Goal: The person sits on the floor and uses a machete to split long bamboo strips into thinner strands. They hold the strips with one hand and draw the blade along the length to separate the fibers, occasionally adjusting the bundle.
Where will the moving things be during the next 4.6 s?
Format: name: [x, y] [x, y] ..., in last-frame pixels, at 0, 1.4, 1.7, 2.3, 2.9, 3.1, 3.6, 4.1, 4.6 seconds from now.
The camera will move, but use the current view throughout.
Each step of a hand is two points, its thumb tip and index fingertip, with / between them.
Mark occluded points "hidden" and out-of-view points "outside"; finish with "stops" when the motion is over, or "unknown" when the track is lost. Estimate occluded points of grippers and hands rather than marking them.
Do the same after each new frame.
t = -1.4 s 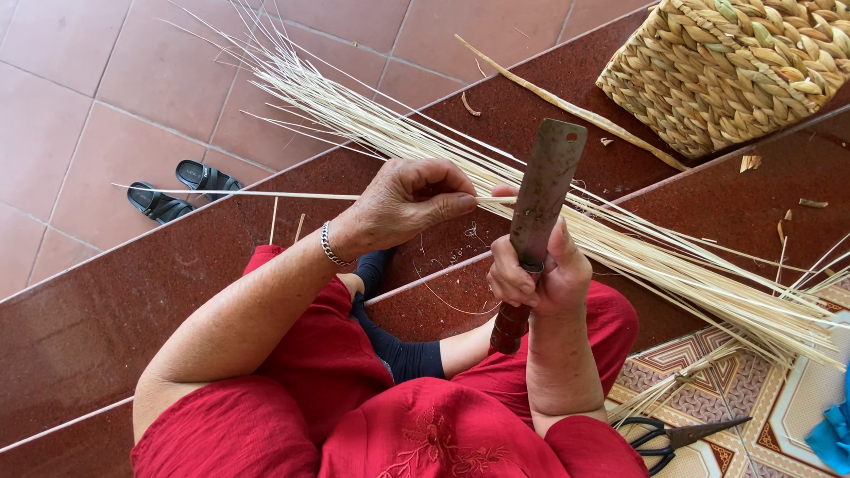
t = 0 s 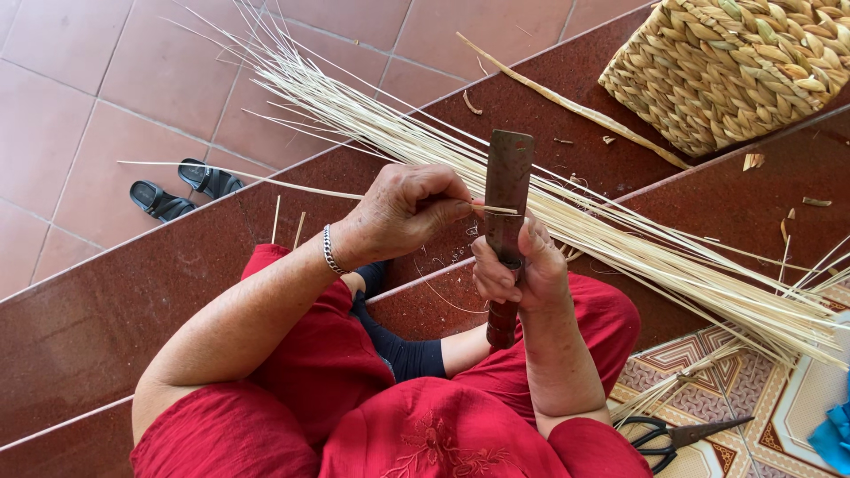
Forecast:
machete with wooden handle: [505, 232] [514, 213] [522, 206] [502, 210] [506, 209] [507, 209] [510, 209] [489, 217] [504, 214]
long thin bamboo strip: [398, 200] [392, 195] [394, 177] [397, 166] [405, 166] [411, 165] [406, 195] [415, 175] [416, 169]
left hand: [468, 211]/[462, 202] [459, 191]/[453, 180] [442, 175]/[436, 167] [456, 156]/[453, 146] [471, 166]/[468, 143] [475, 185]/[479, 150] [467, 171]/[467, 166] [472, 175]/[470, 166] [461, 167]/[462, 153]
right hand: [535, 226]/[480, 201] [538, 183]/[490, 180] [550, 174]/[501, 168] [531, 199]/[492, 165] [528, 205]/[497, 160] [533, 207]/[495, 165] [536, 206]/[496, 162] [514, 201]/[475, 183] [536, 192]/[485, 167]

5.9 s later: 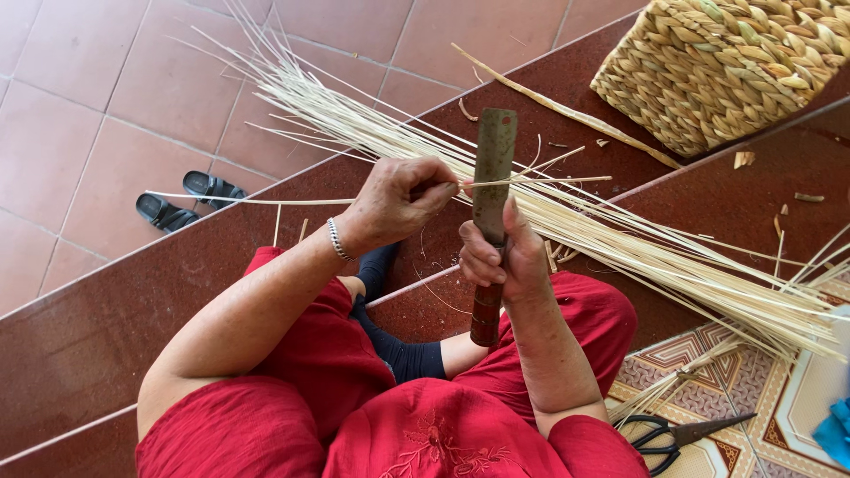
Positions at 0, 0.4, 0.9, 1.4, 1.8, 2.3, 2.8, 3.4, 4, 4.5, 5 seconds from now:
machete with wooden handle: [490, 223] [488, 329] [480, 369] [570, 263] [588, 196] [577, 173] [604, 168] [476, 204] [504, 177] [500, 176] [485, 184]
long thin bamboo strip: [412, 193] [428, 270] [457, 300] [447, 252] [427, 224] [420, 197] [406, 182] [436, 175] [402, 165] [397, 163] [419, 163]
left hand: [455, 188]/[451, 187] [439, 272]/[444, 264] [463, 323]/[472, 301] [474, 272]/[458, 253] [448, 224]/[422, 219] [436, 198]/[416, 191] [419, 177]/[407, 173] [456, 171]/[420, 178] [408, 166]/[397, 167] [408, 160]/[394, 160] [430, 158]/[427, 159]
right hand: [516, 200]/[464, 186] [505, 312]/[460, 287] [537, 377]/[483, 328] [603, 280]/[534, 250] [623, 192]/[563, 170] [607, 145]/[561, 130] [641, 134]/[601, 113] [495, 174]/[460, 186] [520, 144]/[479, 144] [506, 128]/[470, 131] [501, 145]/[457, 142]

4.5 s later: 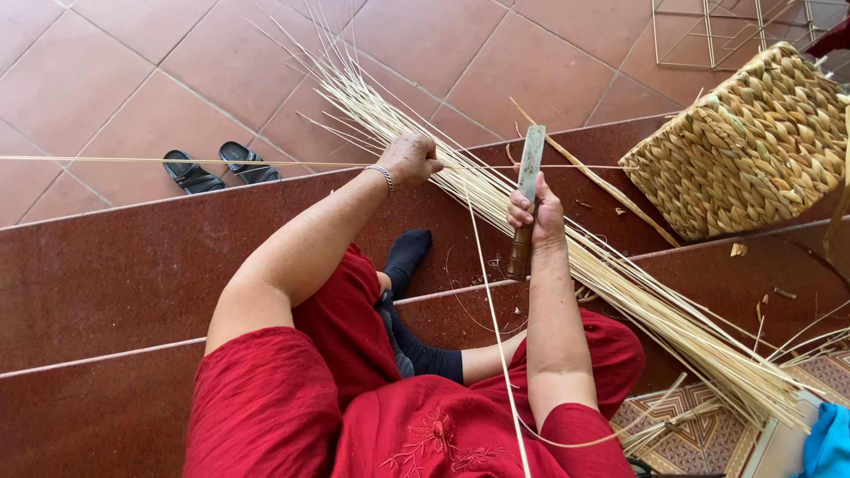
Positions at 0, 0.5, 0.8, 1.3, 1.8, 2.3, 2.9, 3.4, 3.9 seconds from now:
machete with wooden handle: [526, 199] [515, 201] [514, 209] [526, 321] [545, 307] [619, 225] [596, 203] [596, 205] [509, 208]
long thin bamboo strip: [436, 166] [459, 170] [486, 175] [476, 282] [497, 267] [483, 197] [462, 187] [458, 178] [478, 169]
left hand: [444, 167]/[431, 164] [466, 169]/[462, 170] [498, 177]/[485, 181] [490, 288]/[492, 269] [512, 271]/[493, 250] [486, 191]/[476, 184] [472, 181]/[460, 177] [462, 174]/[451, 173] [488, 172]/[464, 172]
right hand: [543, 159]/[510, 154] [540, 170]/[500, 158] [541, 187]/[501, 176] [552, 332]/[500, 301] [579, 313]/[526, 293] [653, 226]/[604, 201] [625, 184]/[589, 169] [630, 176]/[597, 162] [536, 186]/[497, 181]

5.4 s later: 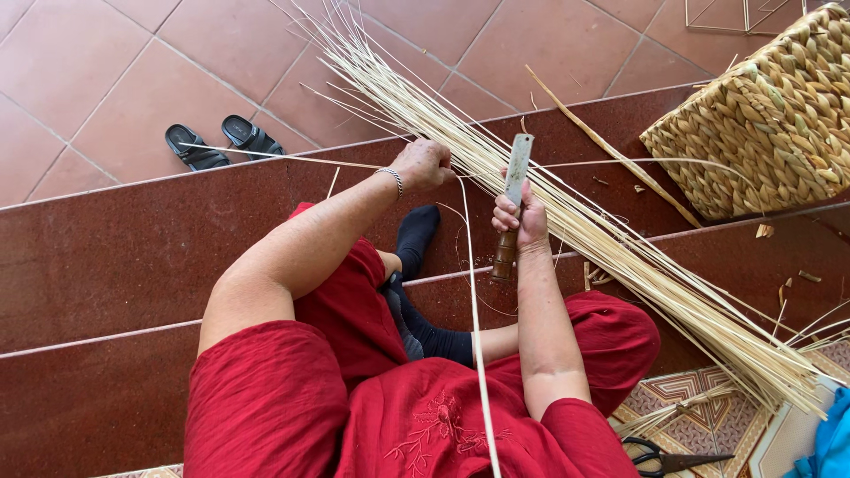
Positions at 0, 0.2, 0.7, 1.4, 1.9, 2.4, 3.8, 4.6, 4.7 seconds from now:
machete with wooden handle: [511, 202] [517, 197] [515, 207] [525, 351] [619, 256] [654, 217] [526, 197] [542, 191] [518, 197]
long thin bamboo strip: [449, 174] [454, 163] [491, 170] [486, 298] [495, 212] [471, 199] [475, 177] [491, 187] [491, 183]
left hand: [452, 174]/[444, 169] [456, 164]/[449, 163] [499, 174]/[483, 175] [503, 312]/[509, 285] [493, 211]/[483, 196] [483, 190]/[474, 177] [465, 176]/[466, 173] [485, 189]/[480, 194] [489, 185]/[484, 193]
right hand: [533, 164]/[498, 156] [543, 168]/[502, 155] [542, 189]/[500, 176] [559, 369]/[509, 342] [652, 268]/[594, 238] [684, 213]/[646, 182] [526, 186]/[522, 173] [542, 185]/[530, 171] [518, 195]/[512, 177]

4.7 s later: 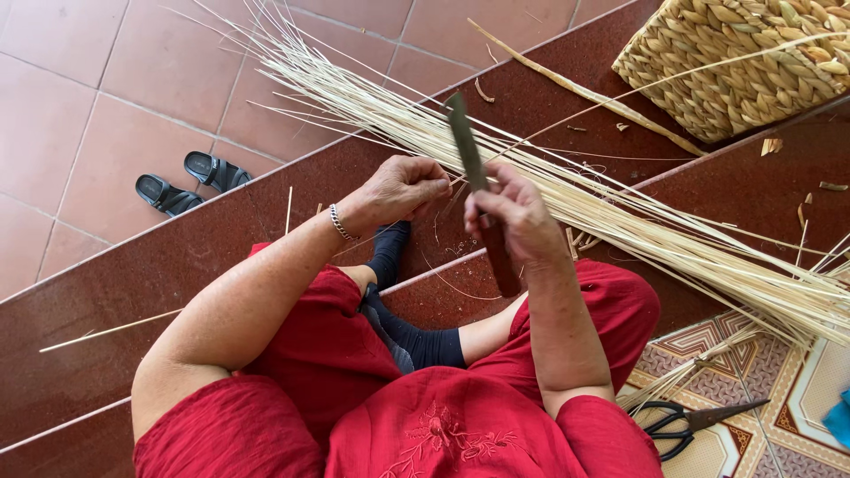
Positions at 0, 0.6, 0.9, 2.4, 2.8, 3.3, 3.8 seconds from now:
machete with wooden handle: [481, 191] [484, 190] [500, 180] [511, 176] [483, 183] [556, 166] [666, 186]
long thin bamboo strip: [449, 183] [443, 189] [425, 203] [418, 202] [436, 185] [419, 174] [398, 161]
left hand: [447, 186]/[447, 194] [437, 193]/[438, 203] [420, 206]/[420, 218] [411, 205]/[410, 213] [428, 186]/[429, 190] [414, 179]/[416, 175] [394, 165]/[394, 166]
right hand: [479, 190]/[469, 170] [478, 190]/[482, 167] [496, 180]/[504, 152] [504, 178]/[517, 157] [483, 185]/[492, 162] [556, 162]/[555, 133] [698, 152]/[698, 123]

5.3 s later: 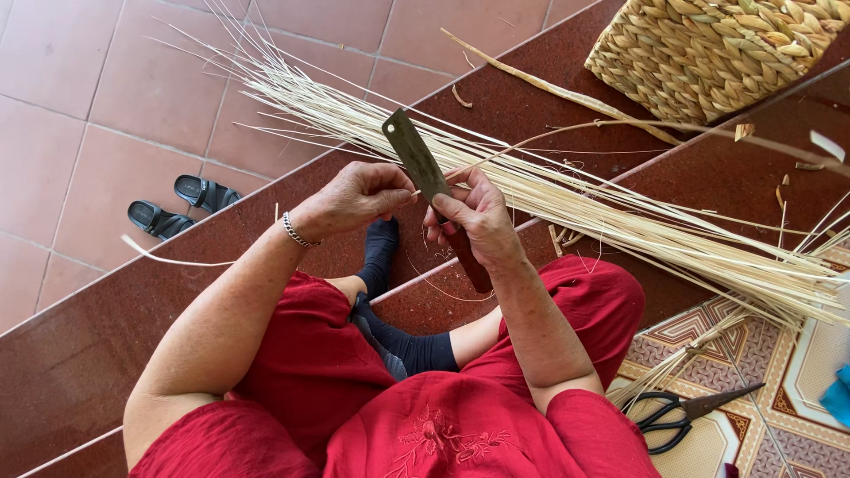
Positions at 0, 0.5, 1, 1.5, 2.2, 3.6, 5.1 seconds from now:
machete with wooden handle: [437, 197] [481, 177] [525, 162] [450, 189] [541, 158] [603, 164] [461, 191]
long thin bamboo strip: [416, 193] [401, 198] [361, 197] [405, 193] [364, 191] [392, 177] [411, 176]
left hand: [410, 197]/[412, 200] [395, 202]/[396, 207] [361, 200]/[364, 204] [398, 199]/[401, 201] [357, 196]/[360, 198] [385, 182]/[389, 188] [403, 183]/[408, 186]
right hand: [438, 195]/[442, 180] [481, 171]/[486, 163] [522, 157]/[530, 151] [453, 186]/[459, 177] [537, 152]/[546, 146] [618, 143]/[608, 120] [464, 184]/[462, 142]

